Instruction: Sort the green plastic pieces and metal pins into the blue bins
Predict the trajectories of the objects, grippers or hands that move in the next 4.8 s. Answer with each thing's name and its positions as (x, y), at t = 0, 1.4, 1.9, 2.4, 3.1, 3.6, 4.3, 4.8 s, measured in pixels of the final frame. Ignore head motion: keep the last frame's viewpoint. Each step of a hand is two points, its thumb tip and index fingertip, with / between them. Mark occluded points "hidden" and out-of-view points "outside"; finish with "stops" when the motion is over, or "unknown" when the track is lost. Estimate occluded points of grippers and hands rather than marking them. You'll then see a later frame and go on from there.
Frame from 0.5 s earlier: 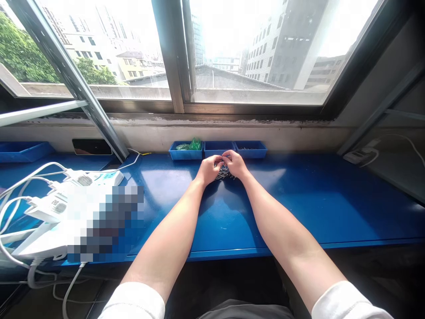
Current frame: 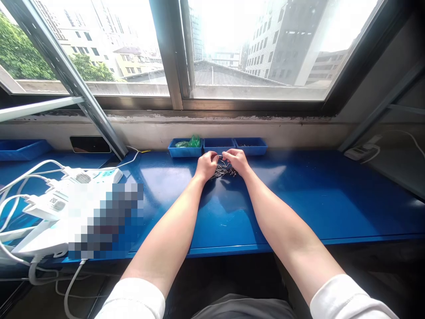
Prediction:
small metal pin: hidden hidden (219, 160) (220, 156) (229, 150) hidden hidden hidden
left hand: (218, 156)/(218, 155) (217, 164)/(218, 164) (218, 161)/(217, 162) (217, 157)/(217, 154) (213, 156)/(215, 154) (211, 158)/(215, 157) (217, 164)/(216, 162) (217, 161)/(214, 156)
right hand: (223, 152)/(223, 157) (218, 165)/(218, 165) (221, 160)/(219, 161) (222, 155)/(220, 157) (229, 149)/(229, 150) (231, 156)/(240, 141) (220, 164)/(221, 165) (221, 161)/(219, 161)

